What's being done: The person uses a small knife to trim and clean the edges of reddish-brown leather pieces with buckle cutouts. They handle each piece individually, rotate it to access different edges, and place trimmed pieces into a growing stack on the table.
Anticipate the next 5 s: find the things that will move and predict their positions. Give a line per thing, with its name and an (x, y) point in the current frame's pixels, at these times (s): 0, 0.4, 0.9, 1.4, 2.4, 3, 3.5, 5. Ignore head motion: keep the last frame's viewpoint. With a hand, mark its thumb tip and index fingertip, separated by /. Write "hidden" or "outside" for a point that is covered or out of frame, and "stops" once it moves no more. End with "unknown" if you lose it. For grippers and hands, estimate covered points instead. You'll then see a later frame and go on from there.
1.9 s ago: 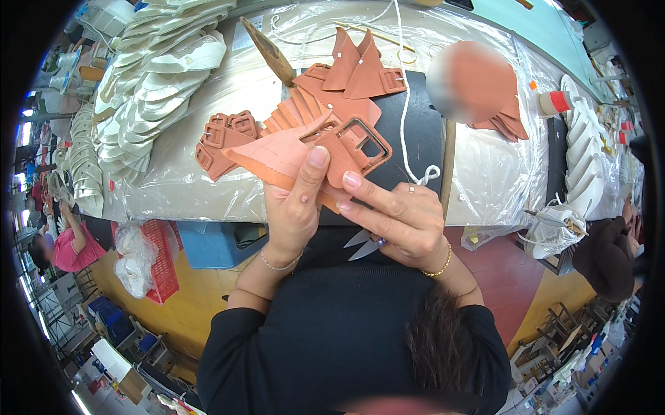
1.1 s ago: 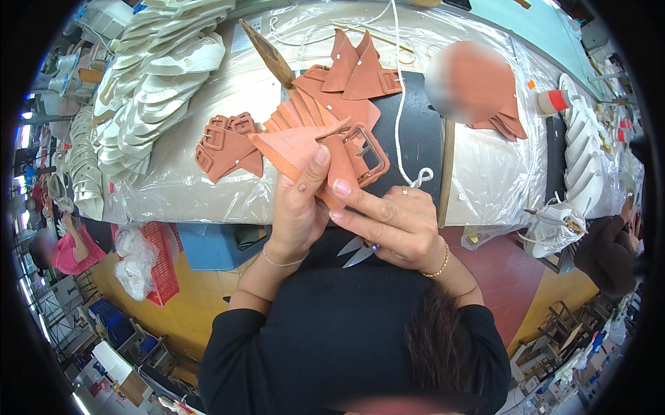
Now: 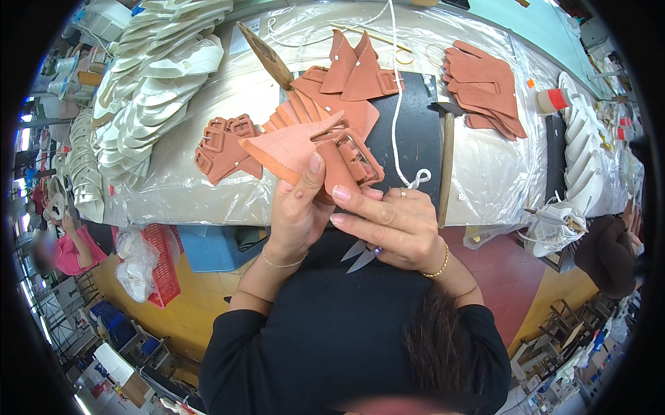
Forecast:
thread snips: (363, 254) (380, 239) (408, 126) (411, 82) (380, 140) (357, 150) (359, 150) (320, 120)
reddish-brown leather piece with buckles: (314, 151) (240, 148) (218, 153) stops
reddish-brown leather piece with buckles: (366, 75) (366, 75) (366, 75) (369, 79) (332, 151) (335, 148) (333, 149) (298, 139)
left hand: (302, 149)/(343, 137) (216, 152)/(243, 119) (229, 166)/(245, 156) (299, 134)/(311, 125) (333, 139)/(329, 128) (335, 137)/(330, 140) (319, 131)/(316, 137) (296, 112)/(298, 118)
right hand: (365, 232)/(340, 215) (379, 213)/(358, 200) (400, 126)/(398, 109) (391, 81)/(404, 80) (372, 146)/(379, 129) (356, 157)/(359, 143) (358, 154)/(360, 140) (325, 129)/(330, 115)

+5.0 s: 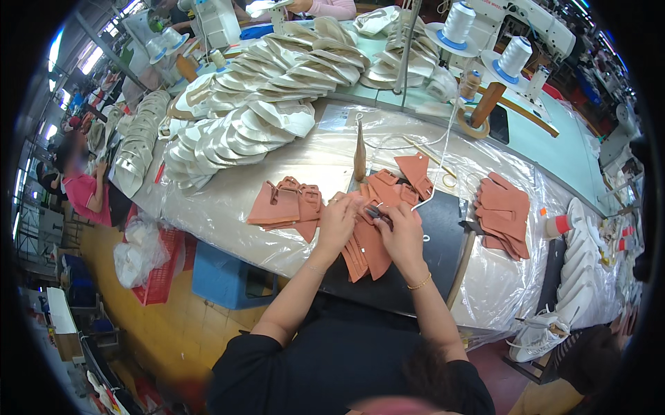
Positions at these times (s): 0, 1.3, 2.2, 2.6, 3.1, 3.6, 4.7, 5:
thread snips: (376, 214) (427, 219) (421, 246) (421, 246) (425, 246) (430, 249) (445, 253) (423, 253)
reddish-brown leather piece with buckles: (364, 223) (393, 238) (381, 244) (386, 248) (391, 248) (394, 247) (382, 232) (371, 230)
left hand: (361, 201)/(359, 206) (390, 260)/(397, 219) (376, 243)/(384, 224) (385, 252)/(397, 231) (387, 251)/(404, 232) (390, 249)/(409, 229) (399, 255)/(397, 223) (399, 257)/(395, 224)
right hand: (378, 222)/(384, 212) (420, 220)/(418, 217) (412, 252)/(426, 238) (411, 254)/(427, 242) (417, 251)/(429, 243) (420, 255)/(436, 244) (430, 246)/(436, 243) (413, 259)/(429, 244)

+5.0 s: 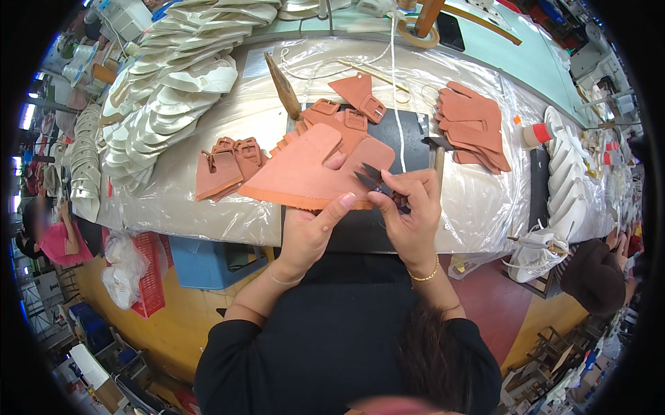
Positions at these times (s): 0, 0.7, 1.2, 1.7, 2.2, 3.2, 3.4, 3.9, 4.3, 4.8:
thread snips: (380, 185) (382, 180) (382, 181) (425, 160) (396, 150) hidden hidden hidden hidden hidden
reddish-brown leather piece with buckles: (315, 171) (309, 177) (309, 176) (216, 175) (222, 173) (209, 175) stops
stack of white shoe uppers: (166, 114) (166, 114) (166, 114) (166, 114) (166, 114) (194, 82) (189, 87) (163, 129) (170, 133) (172, 132)
left hand: (350, 197)/(339, 158) (354, 203)/(341, 166) (350, 201)/(340, 167) (220, 179)/(214, 149) (219, 174)/(207, 159) (186, 129)/(191, 131) (183, 129)/(190, 131) (142, 165)/(150, 167) (135, 202)/(148, 194) (121, 169)/(124, 179)
right hand: (370, 194)/(385, 173) (376, 187)/(385, 177) (376, 188)/(385, 174) (409, 163)/(417, 155) (390, 154)/(393, 139) outside (278, 3)/outside (247, 91)/(255, 80) (241, 70)/(259, 50) (237, 42)/(240, 49)

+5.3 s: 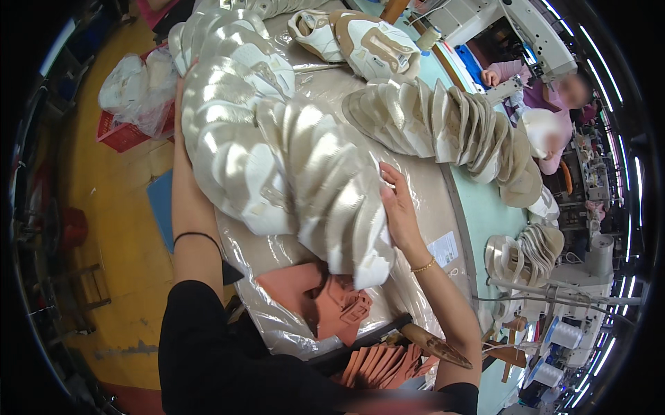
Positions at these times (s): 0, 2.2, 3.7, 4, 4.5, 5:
stack of white shoe uppers: (270, 156) (280, 136) (325, 170) stops
stack of white shoe uppers: (447, 127) (447, 127) (423, 101) (429, 164) (436, 171) (418, 183)
left hand: (209, 67)/(205, 62) (197, 74)/(192, 72) (473, 130)/(493, 128) (451, 190)/(479, 203) (431, 240)/(460, 242) (375, 314)/(400, 300)
right hand: (386, 190)/(384, 169) (369, 237)/(380, 193) (465, 203)/(465, 198) (503, 238)/(488, 221) (431, 283)/(457, 272) (435, 297)/(446, 276)

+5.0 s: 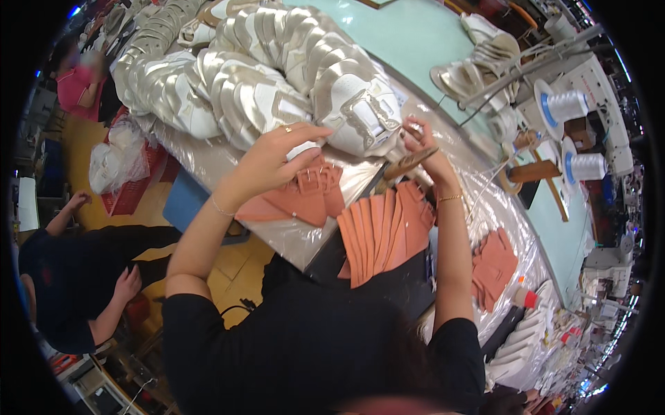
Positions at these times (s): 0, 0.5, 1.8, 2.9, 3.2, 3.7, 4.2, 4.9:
thread snips: hidden (427, 264) hidden (403, 276) (388, 257) (379, 244) (379, 242) (385, 244)
reddish-brown leather piece with buckles: hidden (445, 197) (417, 260) (384, 261) (370, 251) stops
left hand: (313, 156)/(327, 134) (316, 201)/(315, 177) (380, 271)/(390, 234) (382, 254)/(387, 232) (365, 227)/(363, 218) (365, 219)/(360, 216) stops
right hand: (403, 138)/(405, 118) (454, 217)/(453, 212) (450, 263)/(457, 253) (392, 277)/(405, 261) (380, 258)/(390, 246) (373, 248)/(381, 242) (373, 245)/(380, 239) (379, 244)/(384, 240)

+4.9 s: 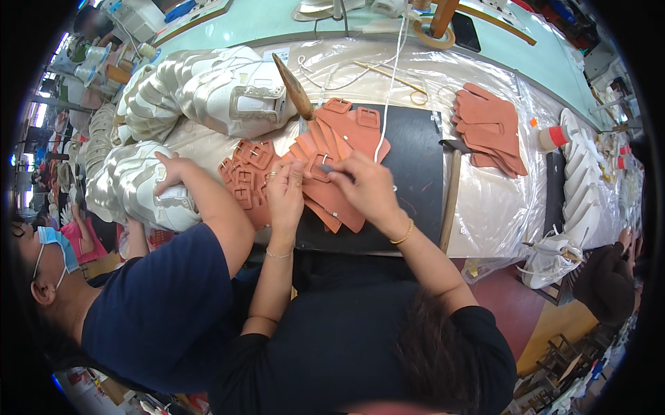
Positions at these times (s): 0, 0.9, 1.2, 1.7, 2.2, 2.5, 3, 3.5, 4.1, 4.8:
thread snips: (330, 170) (362, 192) (360, 190) (376, 206) (397, 193) (412, 188) (396, 206) (385, 209) (386, 204) (385, 201)
reddish-brown leather piece with buckles: (330, 187) (345, 194) (344, 195) (333, 188) (336, 183) (333, 189) (332, 219) (329, 221) stops
left hand: (303, 162)/(305, 169) (342, 185)/(338, 184) (344, 187)/(342, 184) (281, 184)/(272, 158) (332, 198)/(330, 175) (328, 196)/(325, 163) (335, 191)/(345, 184) (336, 183)/(346, 180) (333, 183)/(344, 181) (330, 181)/(340, 179)
right hand: (333, 176)/(337, 169) (366, 198)/(370, 187) (364, 197)/(367, 186) (363, 207)/(376, 203) (393, 202)/(387, 170) (388, 200)/(403, 171) (400, 222)/(392, 193) (403, 216)/(391, 197) (398, 215)/(389, 194) (396, 210)/(387, 190)

